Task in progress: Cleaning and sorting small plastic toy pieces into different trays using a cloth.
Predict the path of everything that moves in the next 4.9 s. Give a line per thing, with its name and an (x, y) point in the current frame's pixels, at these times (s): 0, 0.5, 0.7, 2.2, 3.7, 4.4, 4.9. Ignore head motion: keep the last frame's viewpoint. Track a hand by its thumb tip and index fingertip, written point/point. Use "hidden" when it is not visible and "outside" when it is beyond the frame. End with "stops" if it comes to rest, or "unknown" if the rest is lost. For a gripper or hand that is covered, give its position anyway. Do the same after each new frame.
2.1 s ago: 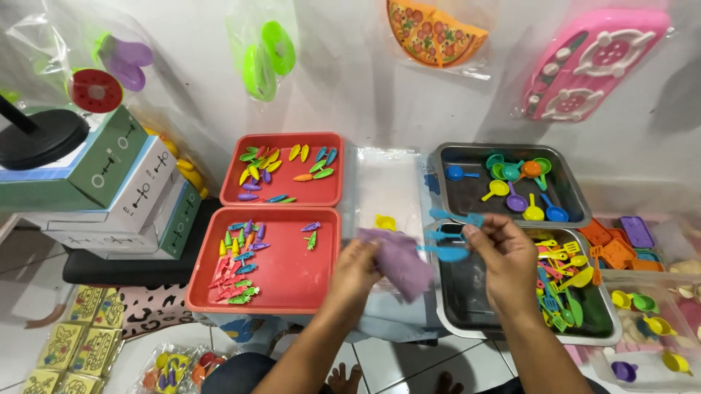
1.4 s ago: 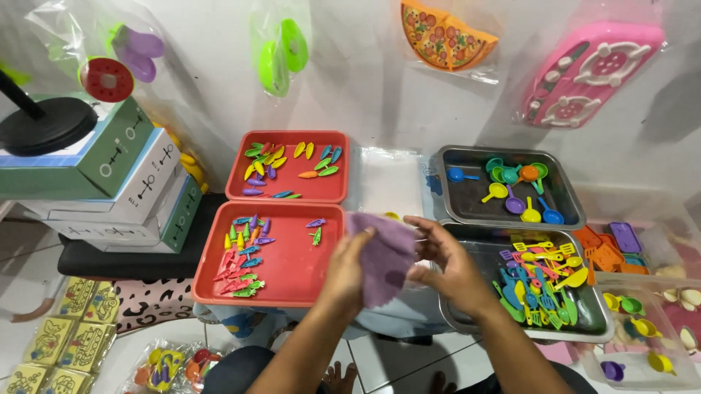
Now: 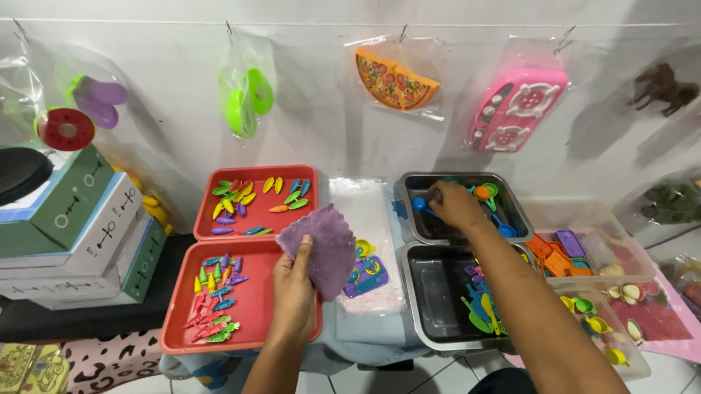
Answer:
purple cleaning cloth: (323, 250) (333, 251) (335, 252) (356, 256) (372, 267) (380, 274) (397, 283)
teal toy pan: (462, 197) (462, 197) (462, 197) (375, 242) (377, 261) (395, 259) (406, 257)
left hand: (305, 241)/(321, 243) (315, 242)/(332, 245) (321, 242)/(334, 246) (349, 253)/(358, 266) (369, 264)/(376, 269) (381, 282)/(387, 275) (395, 287)/(385, 295)
right hand: (436, 204)/(433, 193) (475, 204)/(484, 184) (476, 212)/(471, 193) (381, 261)/(377, 257) (384, 292)/(380, 273) (395, 274)/(391, 265) (411, 263)/(400, 267)

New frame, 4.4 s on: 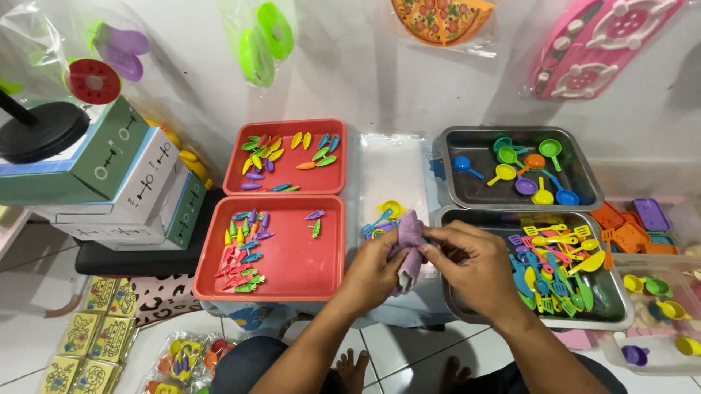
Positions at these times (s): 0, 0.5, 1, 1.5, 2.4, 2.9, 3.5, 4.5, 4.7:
purple cleaning cloth: (409, 246) (427, 257) (333, 198) (348, 206) (447, 208) (460, 202) (396, 224) (401, 229) (402, 235)
teal toy pan: (428, 229) (442, 226) (427, 218) (389, 197) stops
pair of green toy vegetables: (323, 158) (323, 158) (323, 158) (323, 158) (352, 168) (373, 175) hidden hidden hidden
left hand: (410, 254)/(417, 247) (424, 260)/(413, 269) (300, 195)/(333, 193) (324, 213)/(335, 207) (327, 149)/(307, 149) (382, 174)/(374, 161) (391, 242)/(386, 206) (396, 236)/(374, 194) (388, 247)/(376, 199)
right hand: (425, 247)/(421, 236) (446, 235)/(432, 238) (432, 216)/(434, 200) (421, 193)/(416, 196) (466, 208)/(458, 194) (478, 197)/(471, 181) (416, 250)/(408, 215) (423, 252)/(403, 220) (423, 252)/(404, 238)

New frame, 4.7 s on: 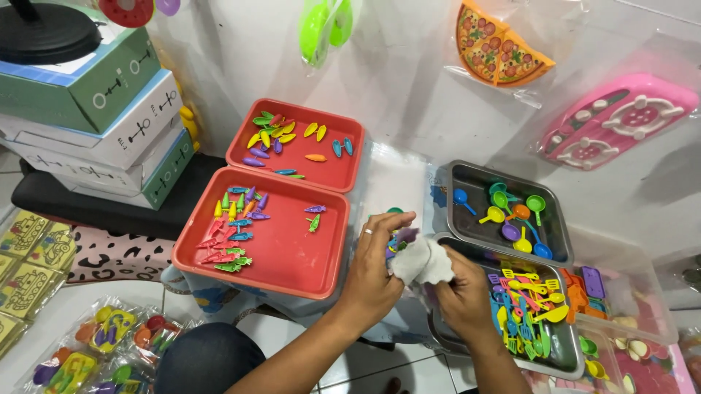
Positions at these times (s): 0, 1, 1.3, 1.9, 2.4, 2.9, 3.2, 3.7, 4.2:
purple cleaning cloth: (421, 258) (426, 268) (427, 259) (453, 243) (433, 263) (423, 273) (429, 274) (431, 273) (423, 256)
pair of green toy vegetables: hidden hidden hidden (407, 227) (425, 241) (430, 255) (432, 261) (424, 268) (421, 237)
left hand: (405, 266)/(411, 216) (404, 268)/(418, 249) (408, 265)/(419, 250) (404, 244)/(396, 217) (410, 268)/(419, 233) (411, 261)/(406, 235) (412, 266)/(423, 255) (412, 269)/(422, 256) (407, 250)/(412, 241)
right hand: (432, 280)/(417, 261) (433, 278)/(431, 251) (428, 268)/(431, 256) (468, 251)/(462, 247) (440, 264)/(440, 241) (423, 273)/(420, 252) (434, 276)/(436, 257) (432, 275)/(435, 259) (446, 255)/(441, 242)

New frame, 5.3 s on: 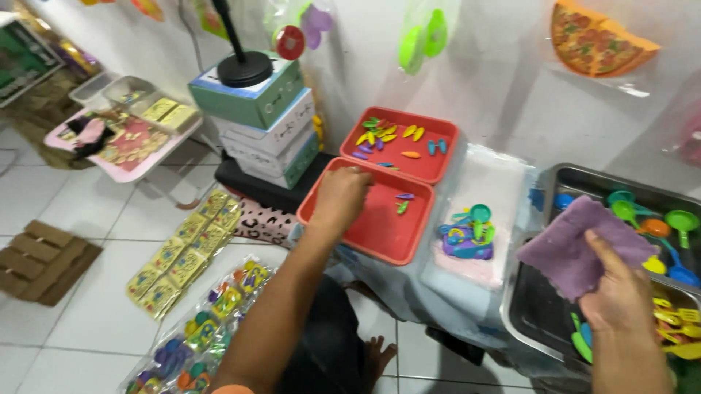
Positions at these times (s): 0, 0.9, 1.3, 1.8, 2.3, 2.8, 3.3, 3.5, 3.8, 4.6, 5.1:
purple cleaning cloth: (578, 247) (552, 249) (516, 242) (488, 265) (494, 266) (496, 263) (539, 252) (509, 256) (492, 254) (502, 256) (497, 250)
small purple toy fish: hidden (381, 167) hidden hidden hidden hidden (479, 221) (488, 222) (474, 228) (482, 228) (483, 218)
left hand: (362, 186)/(369, 184) (387, 175)/(380, 169) (496, 235)/(495, 227) (484, 246)/(470, 217) (485, 254)/(476, 225) (479, 253)/(471, 215) (477, 237)/(475, 232) (478, 239)/(477, 233) (479, 250)/(467, 215) (484, 247)/(470, 214) (476, 241)/(477, 232)
right hand: (596, 239)/(601, 225) (563, 242)/(566, 228) (556, 249)/(520, 238) (492, 259)/(488, 248) (505, 264)/(503, 253) (501, 263)/(500, 258) (549, 250)/(543, 238) (518, 255)/(515, 239) (498, 258)/(489, 241) (509, 262)/(500, 246) (497, 246)/(494, 231)

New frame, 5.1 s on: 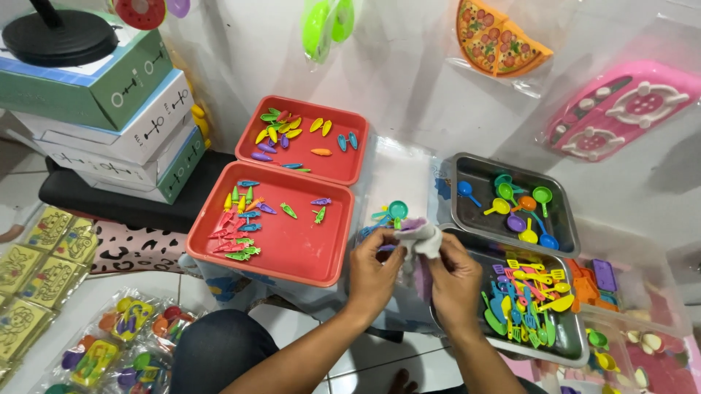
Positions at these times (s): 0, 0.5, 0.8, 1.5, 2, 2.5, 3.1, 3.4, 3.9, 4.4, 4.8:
purple cleaning cloth: (419, 252) (512, 226) (509, 228) (440, 271) (419, 273) (459, 165) (447, 169) stops
bunch of blue toy utensils: hidden hidden (393, 239) (393, 239) (393, 239) (393, 239) (396, 223) (398, 181) (393, 191) stops
teal toy pan: (396, 209) (396, 209) (396, 209) (396, 209) (396, 209) (396, 209) (402, 201) (407, 165) (409, 177) stops
purple toy stove: hidden (398, 244) (398, 244) (398, 244) (398, 244) (398, 244) (398, 227) (397, 189) (397, 198) stops
clear plastic bag: (399, 187) (399, 187) (399, 187) (399, 187) (399, 187) (399, 187) (399, 187) (399, 187) (397, 231) (408, 233) (385, 223)
left hand: (404, 249)/(405, 239) (402, 229)/(397, 228) (406, 202)/(399, 194) (465, 257)/(447, 272) (419, 277)/(425, 238) (366, 228)/(371, 191) (370, 261)/(378, 195) (370, 259)/(379, 195) (352, 226)/(381, 195) (382, 226)/(388, 222) (360, 206)/(360, 191)
right hand: (423, 251)/(419, 235) (602, 241)/(532, 210) (534, 226)/(526, 219) (461, 267)/(463, 251) (445, 256)/(445, 244) (487, 159)/(514, 148) (402, 236)/(403, 219) (405, 200)/(406, 176) (397, 237)/(396, 237) (395, 222)/(396, 213) (403, 191)/(406, 186)

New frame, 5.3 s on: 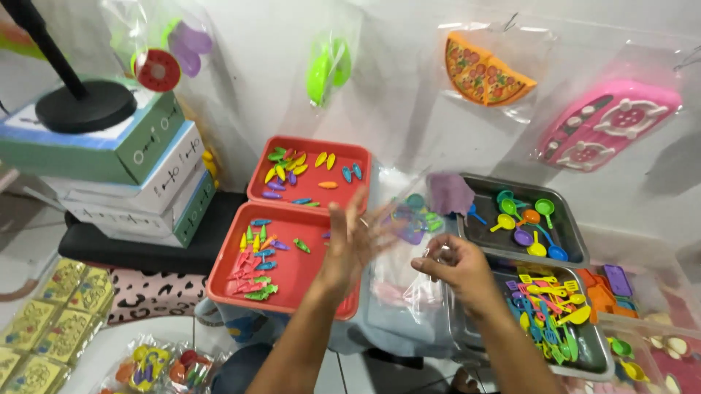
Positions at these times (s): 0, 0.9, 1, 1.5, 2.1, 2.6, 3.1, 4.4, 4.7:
purple toy stove: (410, 227) (410, 227) (410, 227) (397, 227) (393, 199) (466, 214) (432, 271) (470, 236) (458, 239)
clear plastic bag: (401, 235) (420, 263) (410, 260) (384, 259) (388, 260) (395, 259) (423, 308) (443, 322) (448, 324)
left hand: (326, 205)/(363, 188) (418, 276)/(423, 267) (401, 260)/(405, 255) (373, 263)/(378, 262) (369, 264)/(375, 261) (380, 254)/(388, 257) (422, 282)/(427, 271) (416, 273)/(420, 266) (419, 277)/(423, 267)
right hand: (417, 265)/(427, 253) (445, 261)/(454, 230) (463, 237)/(471, 211) (385, 232)/(377, 202) (380, 201)/(381, 177) (464, 199)/(473, 176) (431, 276)/(448, 228) (485, 247)/(492, 223) (473, 243)/(479, 223)

